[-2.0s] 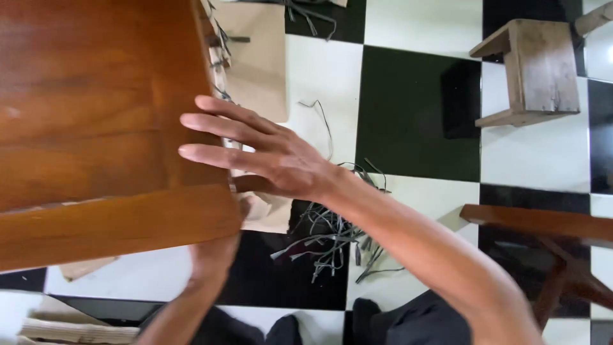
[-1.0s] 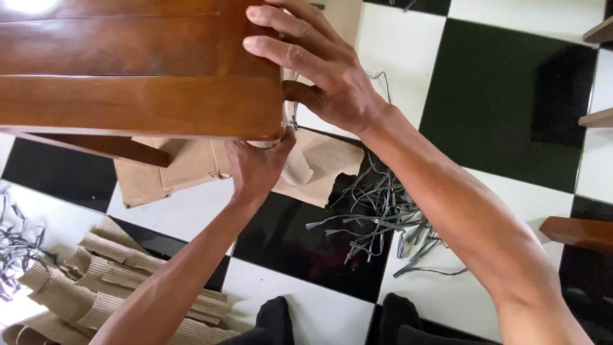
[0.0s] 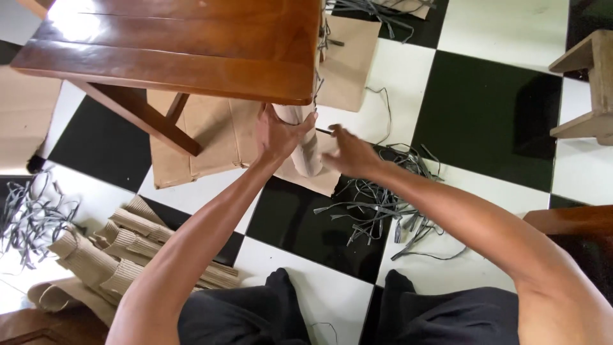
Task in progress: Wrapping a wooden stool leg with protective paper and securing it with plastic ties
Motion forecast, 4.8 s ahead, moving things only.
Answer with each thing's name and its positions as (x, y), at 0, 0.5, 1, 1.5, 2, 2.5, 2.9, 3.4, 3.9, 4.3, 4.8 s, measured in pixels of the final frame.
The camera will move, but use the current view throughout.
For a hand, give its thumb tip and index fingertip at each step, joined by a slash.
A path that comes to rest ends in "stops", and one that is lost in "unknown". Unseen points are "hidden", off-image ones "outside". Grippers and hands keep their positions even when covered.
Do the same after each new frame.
corrugated paper wrap: (303, 139) (301, 121) (305, 117) (302, 117) (298, 118) (300, 120) stops
left hand: (312, 115)/(284, 89) (306, 113)/(277, 92) (304, 113)/(277, 102) (309, 112)/(280, 106) (309, 113)/(280, 102) (308, 115)/(284, 93) (308, 117)/(287, 91) (310, 117)/(290, 96) stops
right hand: (324, 151)/(331, 123) (310, 127)/(319, 106) (324, 112)/(326, 111) (318, 111)/(325, 100) (299, 127)/(313, 93) (301, 121)/(311, 88) (300, 120)/(309, 92) (301, 121)/(311, 99) (310, 128)/(315, 93) (370, 189)/(377, 195) (355, 199)/(352, 201)

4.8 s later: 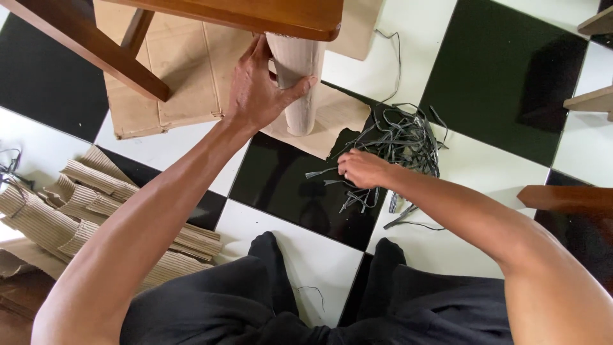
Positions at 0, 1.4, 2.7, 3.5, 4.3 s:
dark grey plastic tie: (339, 170) (336, 58) (322, 46) (270, 54) (265, 54)
left hand: (314, 78)/(286, 36) (306, 77)/(282, 27) (243, 37)/(248, 43) (264, 69)/(271, 66) (255, 75)/(264, 79)
right hand: (349, 172)/(345, 174) (321, 57)/(310, 22) (276, 62)/(314, 3) (294, 48)/(315, 51) (283, 42)/(308, 51)

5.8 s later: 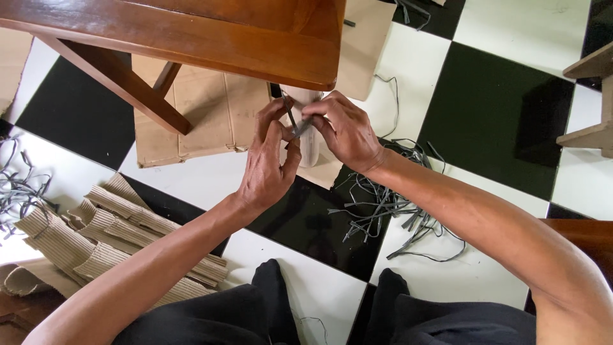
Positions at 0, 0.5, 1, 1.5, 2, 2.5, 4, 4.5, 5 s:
dark grey plastic tie: (296, 119) (292, 116) (295, 115) (300, 118) (306, 110) (305, 107) (300, 101) (309, 102) (311, 107)
left hand: (296, 138)/(293, 142) (308, 139)/(302, 144) (278, 104)/(287, 105) (292, 120)/(295, 106) (304, 111)/(308, 129) (305, 113)/(303, 118) (284, 109)/(283, 110) (297, 109)/(292, 109) (309, 110)/(309, 113)
right hand: (309, 115)/(296, 108) (299, 113)/(295, 106) (301, 112)/(295, 114) (303, 119)/(302, 119) (308, 123)/(313, 121) (312, 121)/(317, 122) (323, 105)/(332, 102) (327, 103)/(331, 110) (323, 115)/(317, 124)

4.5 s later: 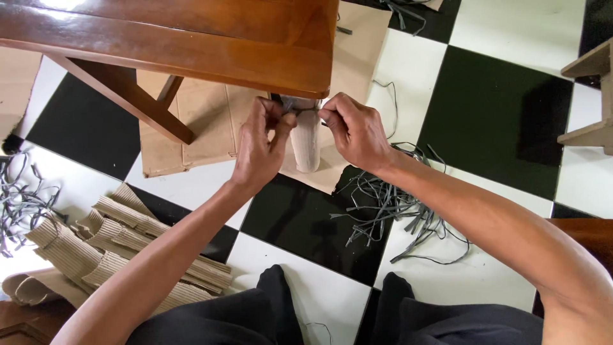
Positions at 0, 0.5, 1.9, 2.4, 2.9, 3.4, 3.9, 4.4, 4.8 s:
left hand: (290, 116)/(285, 116) (302, 117)/(302, 119) (304, 123)/(305, 122) (303, 123)/(306, 127) (301, 124)/(306, 127) (298, 122)/(303, 124) (299, 124)/(302, 128) (298, 123)/(302, 128) (294, 121)/(299, 127)
right hand: (318, 109)/(323, 116) (316, 121)/(310, 130) (316, 115)/(309, 114) (306, 112)/(307, 111) (304, 118)/(304, 114) (303, 123)/(308, 116) (315, 119)/(315, 123) (306, 113)/(306, 113) (302, 115)/(301, 115)

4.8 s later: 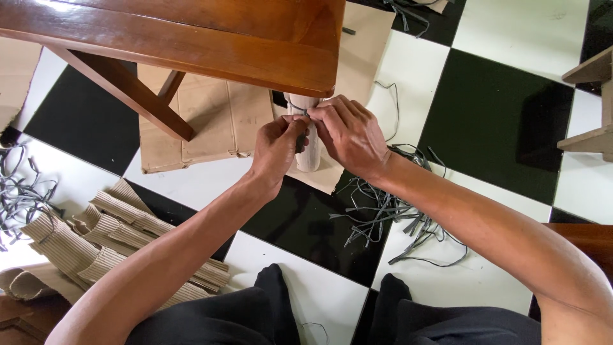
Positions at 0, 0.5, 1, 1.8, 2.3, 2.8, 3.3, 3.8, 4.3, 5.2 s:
dark grey plastic tie: hidden hidden hidden hidden hidden hidden hidden hidden (387, 168) (351, 122)
left hand: (306, 118)/(310, 125) (302, 116)/(303, 127) (307, 119)/(305, 115) (313, 119)/(310, 118) (308, 121)/(304, 121) (304, 117)/(299, 118) (298, 119)/(295, 115) (258, 190)/(255, 182) (271, 197)/(271, 189) (269, 128)/(271, 116)
right hand: (314, 113)/(313, 113) (310, 119)/(308, 113) (313, 113)/(313, 113) (315, 112)/(323, 116) (327, 107)/(324, 114) (337, 112)/(335, 119) (341, 121)/(343, 117) (393, 162)/(392, 163) (388, 165)/(388, 167) (348, 100)/(347, 101)

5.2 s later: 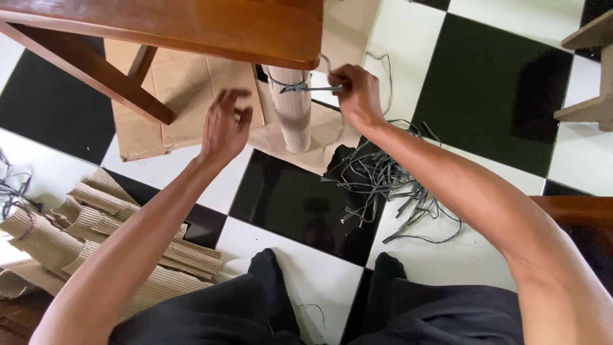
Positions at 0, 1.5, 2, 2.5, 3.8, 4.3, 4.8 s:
dark grey plastic tie: (339, 101) (315, 71) (315, 85) (310, 89) (288, 125) (289, 118) (301, 133)
left hand: (251, 111)/(251, 98) (254, 70)/(261, 76) (254, 106)/(259, 105) (254, 117)/(258, 117) (291, 149)/(285, 155) (302, 139)/(305, 142) (286, 122)/(294, 114)
right hand: (335, 77)/(334, 78) (316, 72)/(313, 80) (334, 102)/(325, 106) (330, 102)/(320, 102) (301, 122)/(290, 116) (297, 127)/(286, 121) (303, 128)/(304, 129)

